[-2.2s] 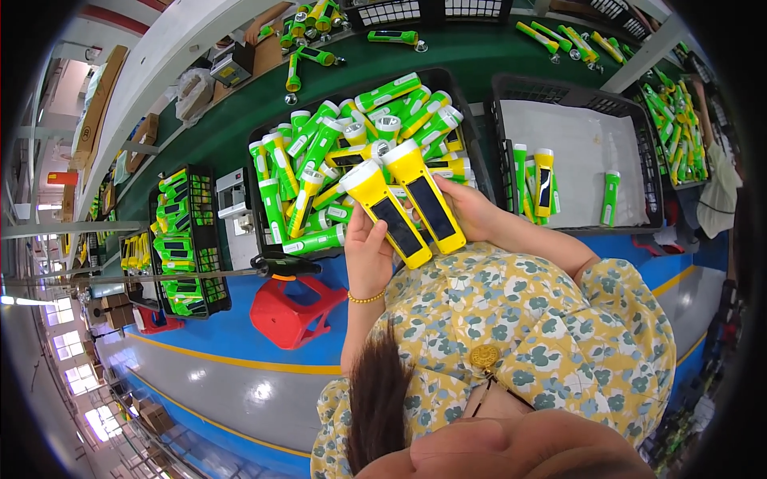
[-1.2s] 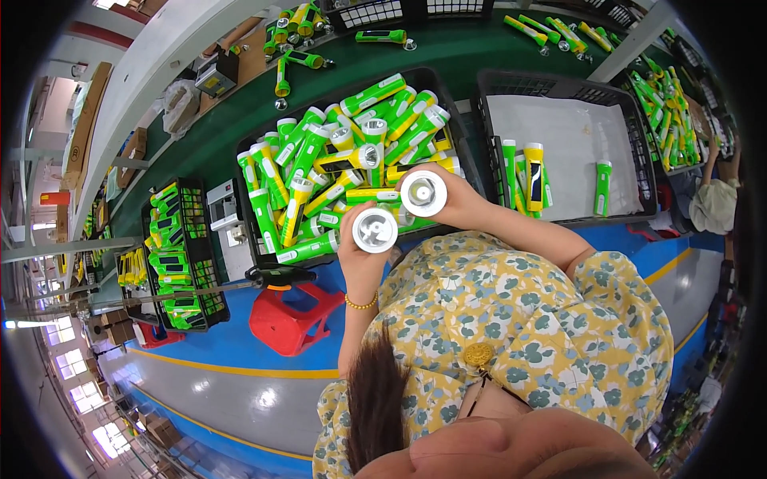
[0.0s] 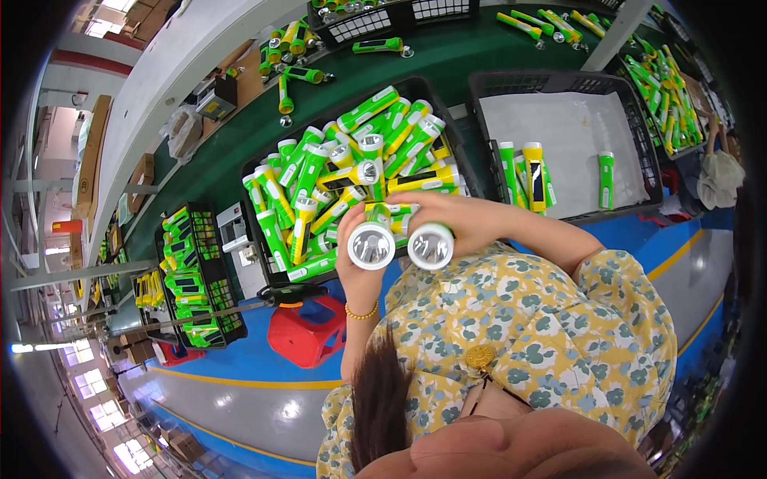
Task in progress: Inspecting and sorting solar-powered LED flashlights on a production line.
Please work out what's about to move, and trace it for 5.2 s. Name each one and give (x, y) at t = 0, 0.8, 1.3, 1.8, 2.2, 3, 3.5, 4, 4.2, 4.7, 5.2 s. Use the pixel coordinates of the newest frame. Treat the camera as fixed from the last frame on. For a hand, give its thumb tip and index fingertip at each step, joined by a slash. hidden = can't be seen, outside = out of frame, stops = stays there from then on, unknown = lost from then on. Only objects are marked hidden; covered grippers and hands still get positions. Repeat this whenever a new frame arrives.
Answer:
green and yellow solar flashlight: (373, 239) (565, 172) (556, 178) (579, 183) stops
green and yellow solar flashlight: (431, 243) (563, 186) (545, 197) (563, 186) stops
green and yellow solar flashlight: (369, 226) (369, 226) (378, 207) (371, 213) (311, 238) (333, 245) (337, 245) (336, 236) (340, 233) (356, 230) (357, 229)
green and yellow solar flashlight: hidden hidden hidden (397, 197) (394, 197) (422, 209) (415, 219) (411, 218) (409, 219) (398, 222) (413, 211)
left hand: (389, 246)/(360, 211) (396, 238)/(395, 219) (387, 240)/(390, 219) (391, 225)/(376, 207) (371, 239)/(358, 224) (348, 229)/(369, 216) (342, 230)/(360, 215) (342, 229)/(365, 213) (339, 229)/(365, 213) (335, 229)/(364, 206) (346, 231)/(369, 208)
right hand: (436, 257)/(412, 232) (551, 172)/(555, 165) (526, 150)/(535, 134) (406, 218)/(393, 178) (396, 215)/(391, 179) (418, 173)/(401, 187) (393, 203)/(390, 206) (391, 206)/(389, 205) (389, 212)/(384, 200) (384, 219)/(381, 202) (410, 191)/(393, 201)

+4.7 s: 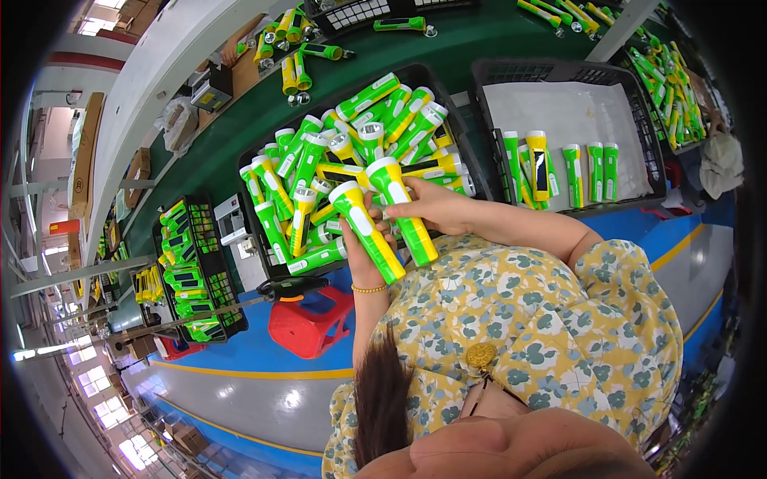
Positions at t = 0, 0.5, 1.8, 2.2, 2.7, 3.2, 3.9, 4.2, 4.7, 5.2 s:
green and yellow solar flashlight: (367, 232) (373, 224) (379, 226) (384, 226) (380, 226) (380, 223) (379, 227) (379, 229) (378, 227) (294, 275)
green and yellow solar flashlight: (403, 212) (417, 202) (412, 208) (415, 210) (415, 209) (418, 205) (420, 207) (420, 209) (419, 201) (481, 147)
left hand: (337, 219)/(366, 195) (349, 221)/(372, 198) (371, 225)/(363, 208) (378, 224)/(367, 205) (374, 226)/(364, 205) (377, 222)/(364, 202) (377, 226)/(364, 206) (377, 227)/(365, 208) (371, 224)/(366, 208) (315, 280)/(284, 263)
right hand: (388, 210)/(384, 191) (414, 180)/(397, 190) (422, 180)/(396, 190) (423, 183)/(397, 192) (425, 186)/(399, 193) (429, 179)/(402, 187) (433, 179)/(404, 189) (433, 179)/(405, 190) (432, 170)/(405, 182) (482, 146)/(458, 130)

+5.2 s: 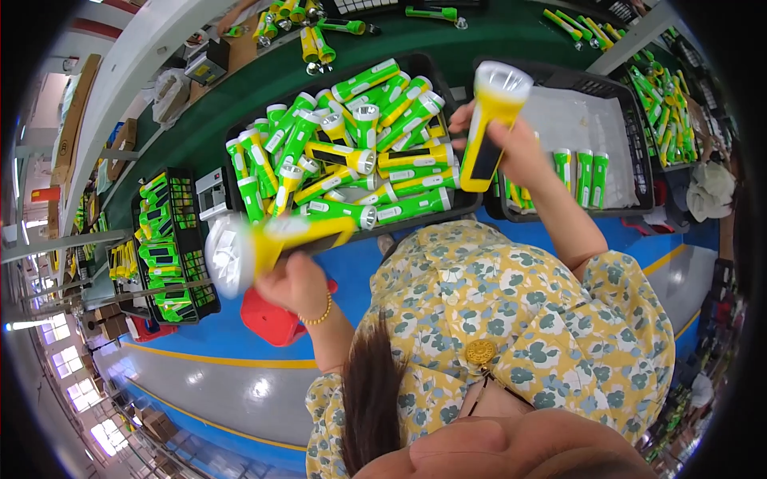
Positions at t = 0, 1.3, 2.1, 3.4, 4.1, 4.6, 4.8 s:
green and yellow solar flashlight: (282, 242) (571, 174) stops
green and yellow solar flashlight: (491, 127) (550, 169) stops
green and yellow solar flashlight: hidden (356, 187) (356, 186) (365, 208) stops
green and yellow solar flashlight: (340, 157) (340, 157) (403, 195) (417, 175) (416, 178) (405, 188) (407, 187)
left hand: (301, 254)/(269, 234) (351, 192)/(355, 176) (391, 203)/(377, 177) (345, 190)/(367, 181) (341, 189)/(363, 175) (338, 195)/(366, 174) (341, 196)/(369, 175)
right hand: (486, 132)/(462, 115) (536, 146)/(552, 129) (403, 212)/(388, 175) (410, 154)/(399, 160) (404, 163)/(398, 164) (400, 179)/(393, 166) (399, 174)/(394, 169)

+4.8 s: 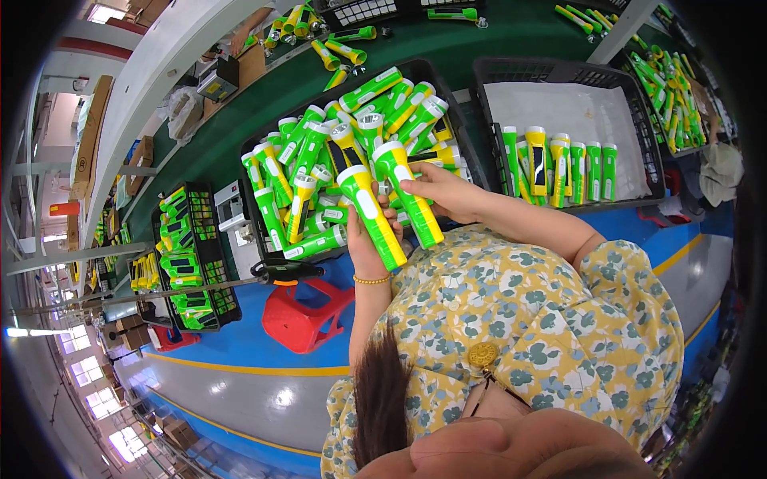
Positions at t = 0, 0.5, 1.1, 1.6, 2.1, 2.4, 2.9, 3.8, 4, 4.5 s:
green and yellow solar flashlight: (372, 218) (369, 215) (375, 210) (374, 206) (373, 205) (372, 205) (376, 201) (367, 214) (369, 212) (382, 211)
green and yellow solar flashlight: (409, 195) (424, 190) (424, 180) (418, 181) (417, 179) (417, 180) (437, 148) (489, 108) stops
left hand: (349, 207)/(375, 185) (351, 210)/(375, 192) (373, 212)/(369, 192) (380, 209)/(362, 186) (371, 205)/(361, 188) (369, 205)/(363, 189) (371, 204)/(364, 188) (358, 220)/(355, 205) (364, 216)/(359, 201) (374, 214)/(379, 191)
right hand: (403, 182)/(400, 177) (422, 171)/(404, 183) (428, 153)/(406, 171) (426, 154)/(402, 169) (425, 153)/(400, 167) (426, 153)/(400, 167) (441, 134)/(429, 127) (492, 122)/(498, 104) (494, 131)/(487, 112) (409, 173)/(390, 167)

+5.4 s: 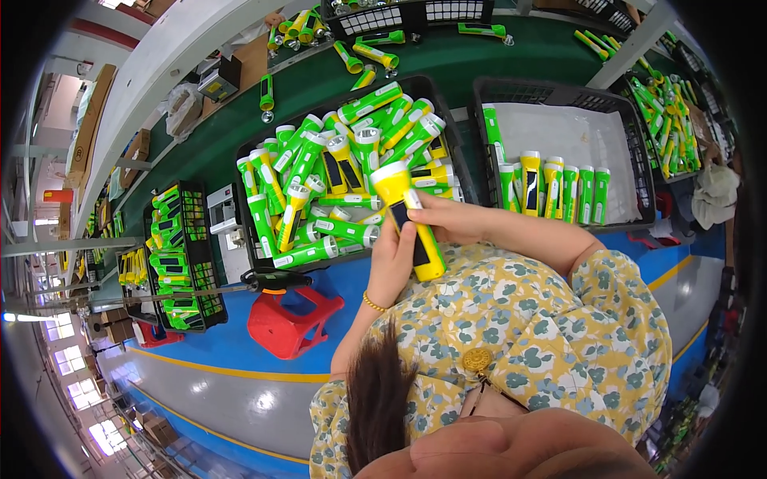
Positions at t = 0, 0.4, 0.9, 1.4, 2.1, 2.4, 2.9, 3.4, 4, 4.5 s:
green and yellow solar flashlight: (409, 222) (517, 113) (507, 125) stops
green and yellow solar flashlight: (291, 218) (291, 218) (288, 216) (334, 225) (337, 236) (351, 236) (349, 243) (332, 252) (364, 238) (365, 235)
green and yellow solar flashlight: (368, 157) (368, 157) (368, 157) (373, 161) (386, 196) (387, 247) (392, 258) (409, 228) (415, 215) (410, 212)
left hand: (408, 224)/(404, 209) (381, 233)/(369, 210) (305, 214)/(283, 207) (344, 226)/(320, 214) (351, 238)/(326, 226) (358, 235)/(332, 223) (361, 238)/(331, 228) (307, 243)/(325, 219) (334, 223)/(364, 208) (339, 221)/(359, 205)
right hand: (409, 206)/(392, 200) (502, 106)/(512, 98) (500, 114)/(515, 105) (374, 154)/(376, 126) (396, 210)/(380, 184) (414, 261)/(364, 241) (419, 272)/(372, 237) (417, 238)/(397, 180) (409, 181)/(395, 191) (406, 182)/(396, 190)

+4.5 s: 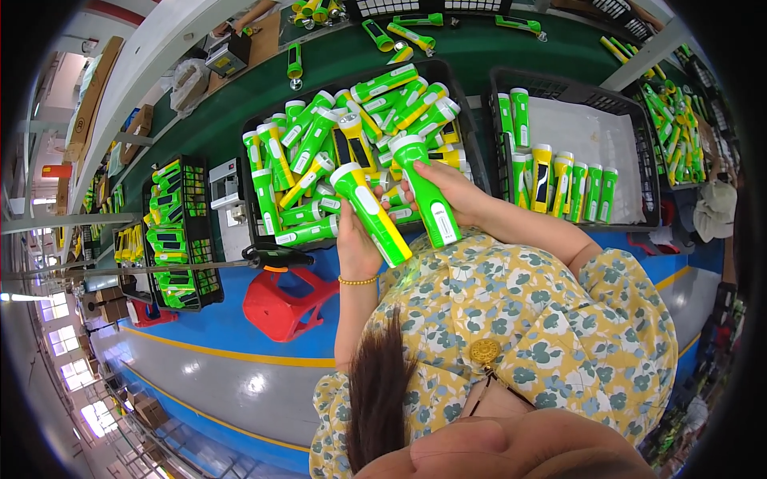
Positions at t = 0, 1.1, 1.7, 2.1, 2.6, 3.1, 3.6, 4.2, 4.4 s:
green and yellow solar flashlight: (370, 216) (378, 214) (381, 213) (392, 210) (386, 202) (386, 204) (363, 219) (458, 121) (561, 91)
green and yellow solar flashlight: (424, 192) (414, 199) (436, 186) (429, 188) (427, 185) (433, 186) (469, 159) (481, 159) (553, 109)
left hand: (342, 200)/(364, 185) (362, 210)/(379, 184) (363, 209)/(381, 185) (380, 215)/(381, 184) (370, 203)/(376, 178) (376, 206)/(375, 179) (395, 215)/(365, 192) (425, 201)/(390, 159) (413, 204)/(408, 183)
right hand: (416, 164)/(404, 172) (412, 173)/(398, 181) (441, 156)/(411, 177) (435, 160)/(409, 172) (435, 158)/(406, 169) (434, 168)/(412, 169) (453, 192)/(434, 138) (468, 182)/(466, 142) (541, 100)/(550, 97)

